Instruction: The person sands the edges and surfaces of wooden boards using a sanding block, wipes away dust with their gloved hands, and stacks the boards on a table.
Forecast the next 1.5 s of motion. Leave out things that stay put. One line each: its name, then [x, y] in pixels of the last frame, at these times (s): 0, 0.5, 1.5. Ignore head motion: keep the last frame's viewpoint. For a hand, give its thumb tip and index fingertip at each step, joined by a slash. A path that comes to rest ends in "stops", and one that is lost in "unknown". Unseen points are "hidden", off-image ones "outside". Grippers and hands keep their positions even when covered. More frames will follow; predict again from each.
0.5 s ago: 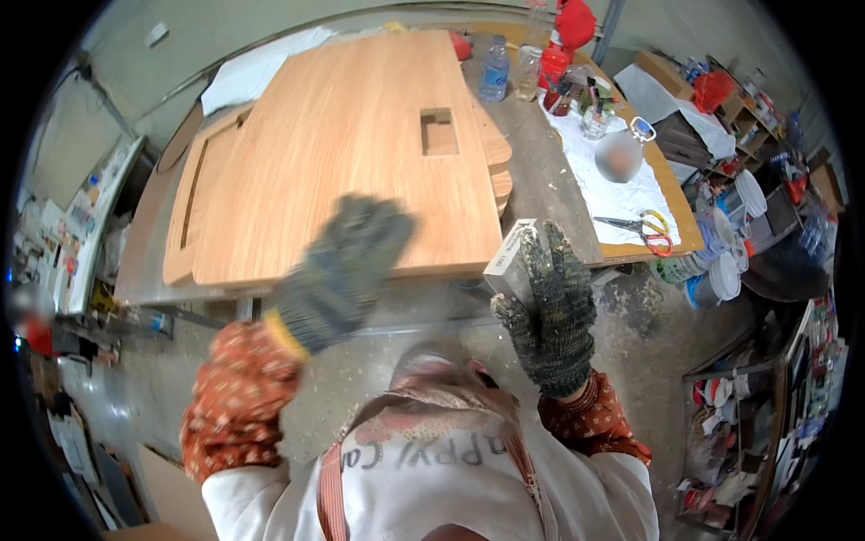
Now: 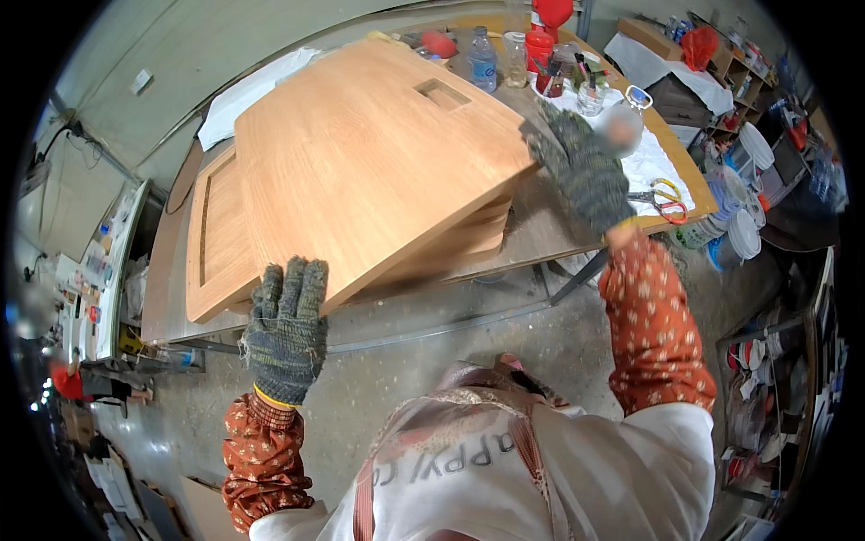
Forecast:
right hand: [541, 159]/[526, 128] [463, 197]/[449, 164] [527, 172]/[532, 143]

